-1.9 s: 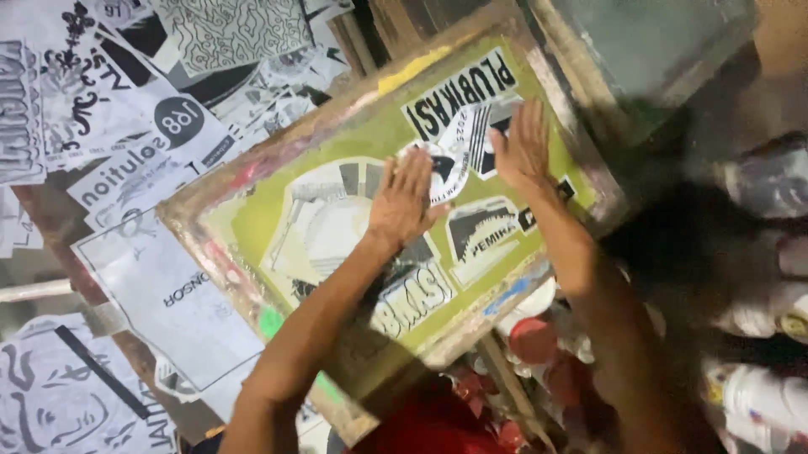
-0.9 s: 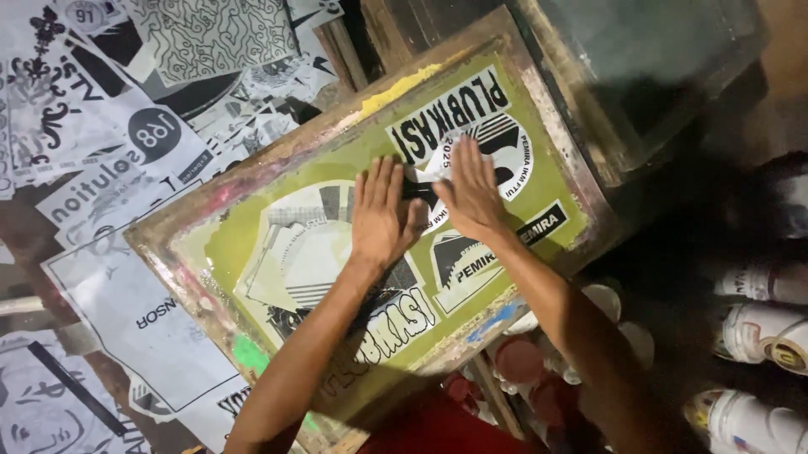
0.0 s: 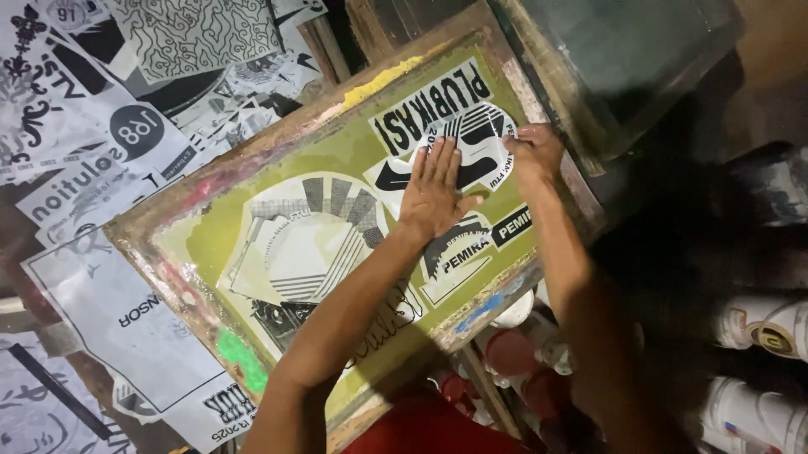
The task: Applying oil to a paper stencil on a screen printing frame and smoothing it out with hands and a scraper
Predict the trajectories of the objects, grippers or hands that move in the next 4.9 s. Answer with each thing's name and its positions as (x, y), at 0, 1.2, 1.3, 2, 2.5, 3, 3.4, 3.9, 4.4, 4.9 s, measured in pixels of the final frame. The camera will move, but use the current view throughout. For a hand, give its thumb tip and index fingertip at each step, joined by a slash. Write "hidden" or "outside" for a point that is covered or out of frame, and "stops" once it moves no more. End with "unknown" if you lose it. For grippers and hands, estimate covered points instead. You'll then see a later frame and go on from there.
hexagonal 2025 logo paper stencil: (471, 146) (487, 171) stops
small S logo paper stencil: (399, 185) (401, 198) (404, 197) (405, 201) (408, 200) (412, 210) (412, 210) (409, 198) (404, 204) (404, 204)
left hand: (487, 201)/(457, 153) (447, 235)/(402, 187) (460, 241)/(422, 189) (431, 249)/(410, 191) (441, 233)/(418, 180) (386, 143)/(353, 110) (443, 180)/(415, 124) (410, 187)/(391, 158) (344, 230)/(305, 191) (340, 319)/(282, 285)
right hand: (505, 138)/(517, 132) (424, 177)/(442, 143) (467, 186)/(482, 163) (462, 154)/(492, 127) (437, 184)/(450, 151) (361, 134)/(376, 86) (455, 65)/(478, 27) (431, 87)/(447, 42) (416, 103)/(408, 74) (329, 196)/(358, 145)

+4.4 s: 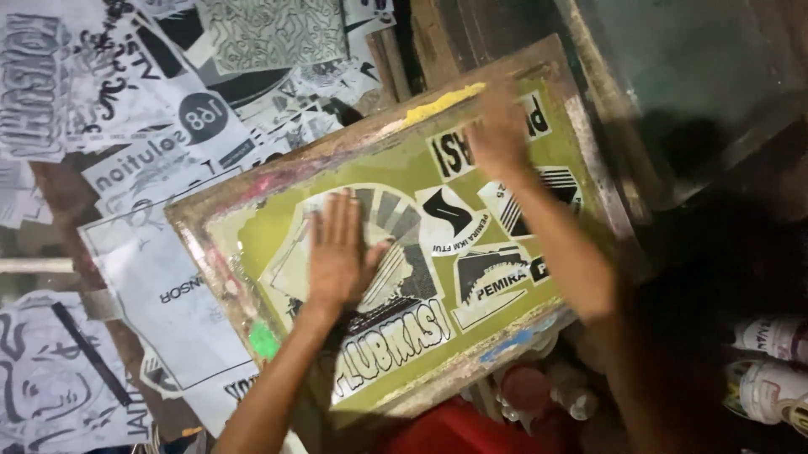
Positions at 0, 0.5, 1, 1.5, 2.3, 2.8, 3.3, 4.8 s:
left hand: (391, 242)/(358, 198) (374, 330)/(324, 288) (253, 369)/(246, 352) (364, 393)/(348, 335) (364, 389)/(343, 338) outside/(375, 387) (368, 401)/(347, 343) outside/(344, 400)
right hand: (479, 126)/(475, 97) (383, 208)/(418, 161) (359, 344)/(394, 288) (372, 359)/(405, 316) (384, 371)/(416, 324) (381, 398)/(406, 350) (399, 379)/(428, 331) (388, 405)/(385, 377)

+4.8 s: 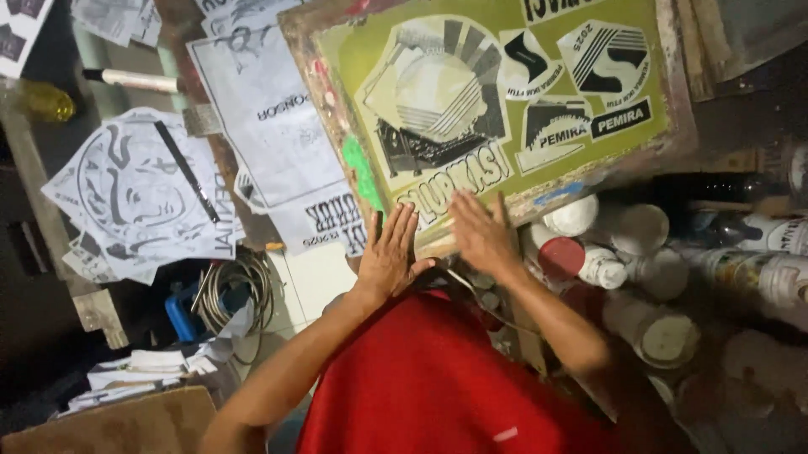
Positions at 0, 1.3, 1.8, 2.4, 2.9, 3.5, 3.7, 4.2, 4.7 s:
outline-lettered PLUBIKASI paper strip: (452, 183) (443, 172) (328, 204) (459, 188) (470, 180) (462, 184) (462, 185) (460, 188) (467, 184)
left hand: (439, 268)/(415, 216) (406, 197)/(384, 178) (351, 213)/(316, 200) (455, 200)/(437, 176) (425, 207)/(411, 191) (413, 212)/(397, 196) (414, 212)/(397, 199) (317, 242)/(306, 234) (488, 210)/(489, 179)
right hand: (451, 228)/(449, 207) (529, 156)/(530, 127) (404, 249)/(404, 230) (501, 185)/(503, 185) (515, 170)/(528, 152) (513, 174)/(519, 161) (513, 174)/(522, 162) (515, 175)/(525, 162) (546, 143)/(570, 114)

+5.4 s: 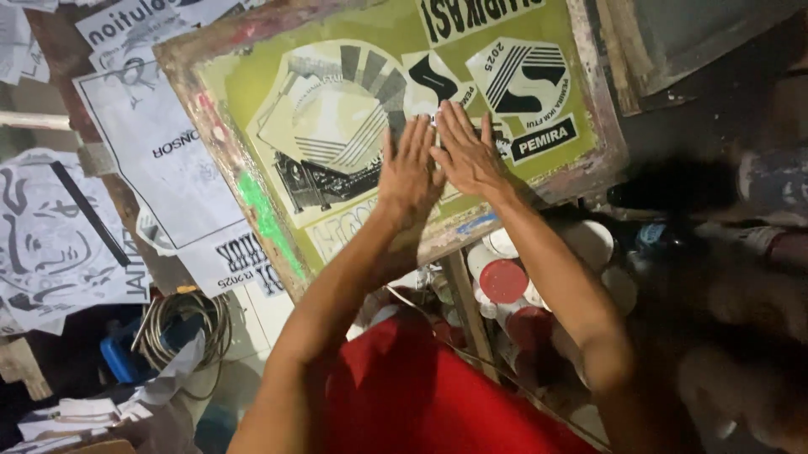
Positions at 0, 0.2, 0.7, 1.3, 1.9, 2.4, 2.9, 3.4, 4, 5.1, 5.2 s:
small S logo paper stencil: (436, 86) (436, 86) (441, 85) (432, 92) (429, 90) (465, 38) (464, 30) stops
jagged black pattern paper stencil: (496, 134) (496, 134) (496, 134) (496, 134) (496, 134) (496, 134) (463, 144) (473, 66) stops
white PEMIRA paper label: (477, 161) (477, 161) (477, 161) (477, 161) (477, 161) (477, 161) (477, 161) (477, 161) (476, 160) (509, 123) (509, 123)
left hand: (450, 172)/(433, 129) (453, 139)/(434, 98) (474, 107)/(443, 66) (462, 164)/(428, 122) (473, 218)/(458, 179) (478, 246)/(468, 199) (477, 245)/(464, 205) (475, 248)/(463, 204) (474, 247)/(461, 206) (427, 268)/(415, 231) (428, 268)/(416, 231)
right hand: (428, 148)/(436, 111) (475, 110)/(494, 75) (502, 72)/(534, 45) (453, 82)/(457, 77) (444, 84)/(447, 77) (493, 85)/(486, 87) (475, 130)/(475, 125) (502, 52)/(498, 47) (485, 154)/(484, 151) (473, 185)/(472, 177) (474, 184)/(472, 175)

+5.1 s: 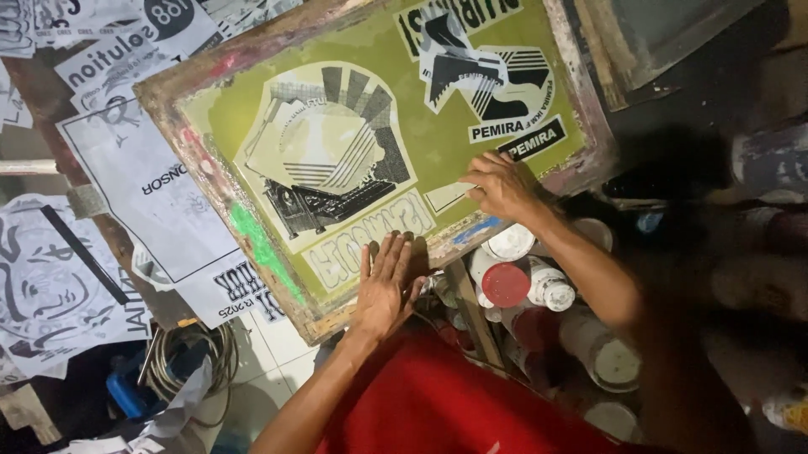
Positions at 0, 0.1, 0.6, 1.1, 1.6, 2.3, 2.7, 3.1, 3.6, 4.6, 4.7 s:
small paper stencil with thin triangle: (452, 194) (453, 195) (468, 194) (466, 192) (491, 160) stops
left hand: (427, 281)/(412, 245) (429, 281)/(414, 245) (337, 295)/(315, 269) (296, 303)/(266, 283) (339, 279)/(325, 258) (353, 269)/(331, 242) (254, 303)/(216, 291) (320, 283)/(307, 260) (340, 277)/(327, 254) (329, 275)/(316, 255) (306, 268)/(296, 253)
right hand: (467, 193)/(465, 185) (467, 192)/(465, 183) (510, 158)/(505, 149) (478, 194)/(480, 182) (497, 157)/(507, 140) (404, 242)/(406, 203) (448, 220)/(460, 185) (434, 231)/(437, 204) (431, 234)/(429, 207) (436, 236)/(438, 206) (440, 239)/(445, 209)

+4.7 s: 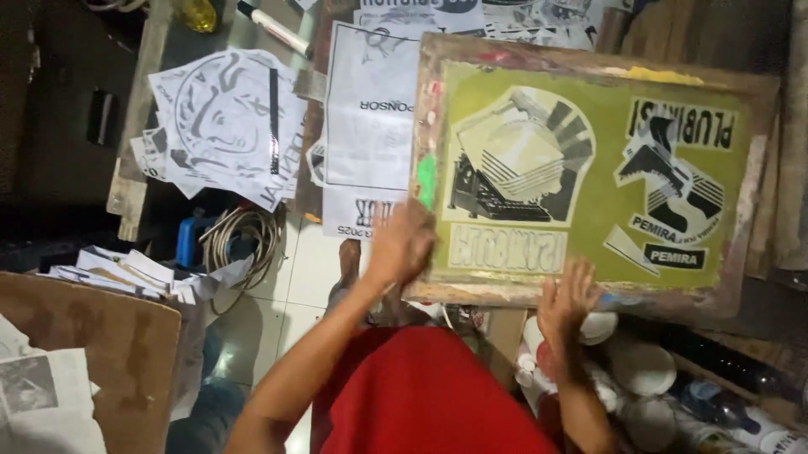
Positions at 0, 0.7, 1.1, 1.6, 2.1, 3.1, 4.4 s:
long black scraper strip: (274, 121) (268, 114) (237, 106) (345, 150) (461, 230) (464, 205) (552, 207)
left hand: (430, 234)/(428, 218) (275, 157)/(256, 137) (262, 147)/(229, 118) (341, 201)/(338, 170) (408, 237)/(407, 212) (447, 255)/(446, 240) (448, 255)/(447, 240)
right hand: (549, 280)/(570, 260) (487, 304)/(504, 290) (498, 308)/(505, 292) (404, 273)/(409, 256) (449, 282)/(457, 274) (461, 261)/(459, 251) (551, 262)/(552, 255)

